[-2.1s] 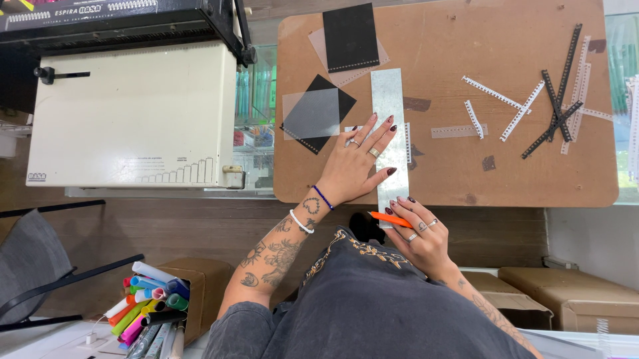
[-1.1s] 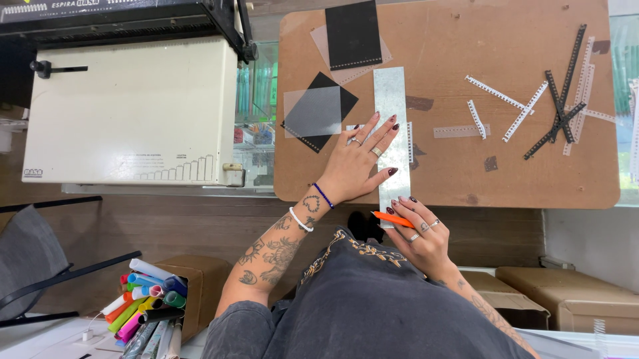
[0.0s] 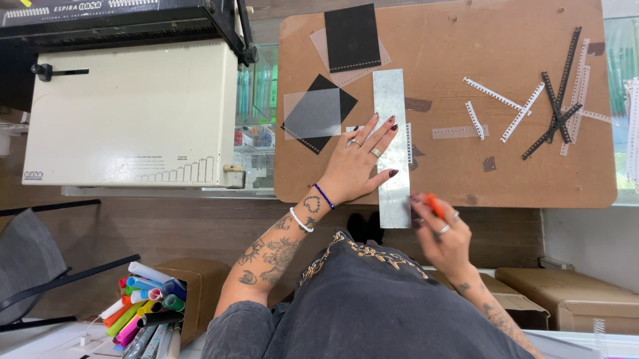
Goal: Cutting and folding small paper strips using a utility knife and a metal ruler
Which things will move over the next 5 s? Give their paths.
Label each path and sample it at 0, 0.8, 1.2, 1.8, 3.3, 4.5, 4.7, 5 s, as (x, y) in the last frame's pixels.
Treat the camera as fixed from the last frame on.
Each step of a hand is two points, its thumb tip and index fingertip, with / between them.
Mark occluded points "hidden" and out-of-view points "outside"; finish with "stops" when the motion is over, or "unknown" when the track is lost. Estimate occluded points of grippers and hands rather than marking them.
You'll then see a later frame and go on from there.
orange utility knife: (435, 206) (431, 146) (417, 145) (408, 155) (431, 167) (437, 170) (431, 177) (429, 177)
right hand: (419, 217)/(414, 204) (434, 161)/(435, 135) (419, 160)/(418, 132) (412, 180)/(412, 155) (436, 182)/(431, 159) (444, 185)/(438, 161) (438, 191)/(429, 168) (435, 193)/(428, 170)

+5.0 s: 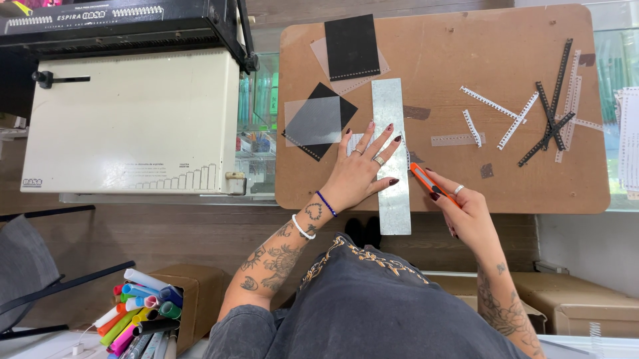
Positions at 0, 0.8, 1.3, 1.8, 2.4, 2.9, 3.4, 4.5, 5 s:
orange utility knife: (430, 182) (417, 152) (458, 150) (399, 214) (476, 200) (462, 190) (431, 175) (463, 134) (465, 111)
metal ruler: (391, 156) (391, 157) (391, 158) (394, 157) (450, 144) (455, 136) stops
small printed paper: (375, 153) (375, 153) (375, 153) (371, 153) (375, 154) (385, 221) (393, 210) (407, 169) (391, 142)
translucent plastic sheet: (313, 121) (313, 121) (313, 121) (313, 121) (313, 121) (313, 121) (313, 121) (339, 105) (391, 137)
short white perforated paper strip: (407, 152) (402, 150) (415, 139) stops
left hand: (397, 179)/(399, 140) (399, 182)/(389, 131) (396, 178)/(384, 131) (362, 176)/(367, 148) (370, 198)/(363, 158) (359, 217)/(371, 218) (371, 215)/(379, 215) (298, 104)/(309, 99) (375, 149)/(374, 132)
right hand: (437, 198)/(429, 175) (415, 180)/(409, 158) (435, 182)/(448, 160) (409, 223)/(415, 226) (472, 200)/(465, 193) (416, 250)/(439, 194) (410, 213)/(420, 170) (418, 173)/(443, 130) (405, 140)/(433, 108)

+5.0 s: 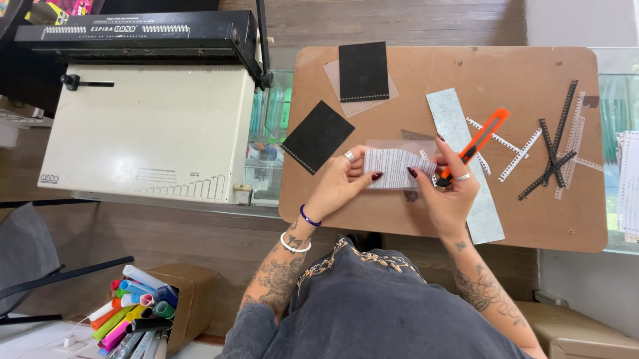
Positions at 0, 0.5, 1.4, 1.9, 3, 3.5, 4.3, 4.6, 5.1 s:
orange utility knife: (473, 147) (440, 154) (435, 154) (440, 155) (442, 161) (440, 163) (462, 166) (465, 172) (509, 309)
small printed paper: (398, 169) (384, 168) (384, 168) (384, 168) (383, 177) (377, 182) (372, 187) (369, 207) (379, 246)
translucent plastic sheet: (399, 164) (384, 165) (385, 164) (384, 165) (384, 171) (378, 176) (372, 181) (369, 210) (380, 257)
left hand: (383, 175)/(383, 158) (357, 172)/(349, 170) (351, 173)/(352, 168) (352, 172)/(352, 169) (350, 191)/(351, 188) (344, 197)/(341, 194) (336, 205)/(332, 202) (325, 194)/(328, 198) (331, 224)/(327, 238)
right hand: (413, 168)/(442, 140) (400, 180)/(410, 162) (403, 175)/(406, 173) (407, 175)/(407, 172) (409, 185)/(420, 163) (406, 193)/(420, 167) (436, 189)/(426, 179) (413, 210)/(419, 183) (438, 249)/(426, 254)

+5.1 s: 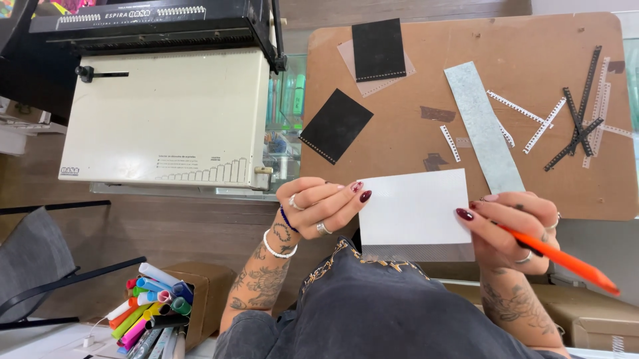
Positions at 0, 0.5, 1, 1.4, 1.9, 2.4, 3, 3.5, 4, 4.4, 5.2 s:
orange utility knife: (559, 257) (526, 295) (531, 299) (528, 302) (583, 245) (509, 154) (509, 153) (505, 153) (503, 153) (499, 153) (500, 146)
small printed paper: (414, 208) (415, 222) (418, 225) (420, 220) (419, 204) (419, 206) (418, 204) (418, 203) (416, 203) (415, 204) (415, 196)
translucent plastic sheet: (415, 219) (415, 231) (417, 233) (419, 228) (417, 213) (418, 214) (417, 212) (417, 211) (415, 211) (414, 212) (415, 204)
left hand: (365, 188)/(363, 200) (368, 205)/(368, 218) (367, 204)/(371, 219) (365, 200)/(347, 185) (390, 201)/(387, 193) (392, 203)/(385, 196) (391, 201)/(386, 196) (390, 203)/(386, 193) (390, 203)/(385, 189) (389, 204)/(384, 191) (370, 185)/(367, 162)
right hand: (478, 205)/(465, 212) (470, 219)/(461, 227) (469, 228)/(467, 235) (466, 222)/(466, 233) (491, 190)/(507, 193) (466, 194)/(474, 194) (465, 191)/(471, 194) (464, 190)/(471, 193) (462, 190)/(469, 195) (460, 189)/(465, 195) (461, 181)/(465, 185)

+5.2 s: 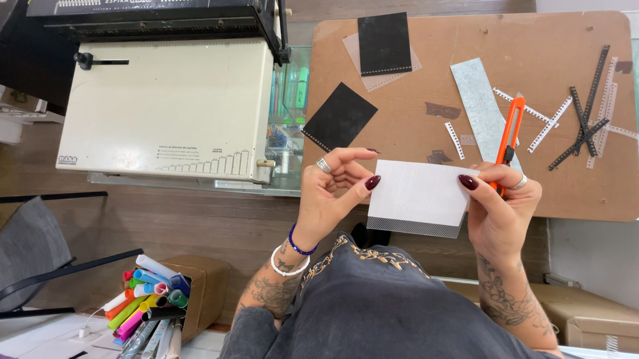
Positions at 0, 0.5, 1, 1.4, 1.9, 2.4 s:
orange utility knife: (508, 145) (482, 140) (423, 159) (500, 130) (470, 137) (467, 132)
small printed paper: (420, 193) (419, 203) (421, 181) (412, 151) (414, 164) (411, 156)
translucent plastic sheet: (419, 201) (419, 212) (424, 184) (420, 149) (419, 165) (417, 156)
left hand: (376, 181)/(372, 158) (388, 169)/(393, 152) (415, 180)/(413, 174) (399, 160)/(388, 158) (404, 173)/(395, 169) (394, 162)/(391, 150)
right hand: (466, 179)/(471, 184) (460, 180)/(470, 192) (431, 178)/(421, 183) (468, 162)/(458, 150) (434, 166)/(437, 166) (432, 156)/(436, 158)

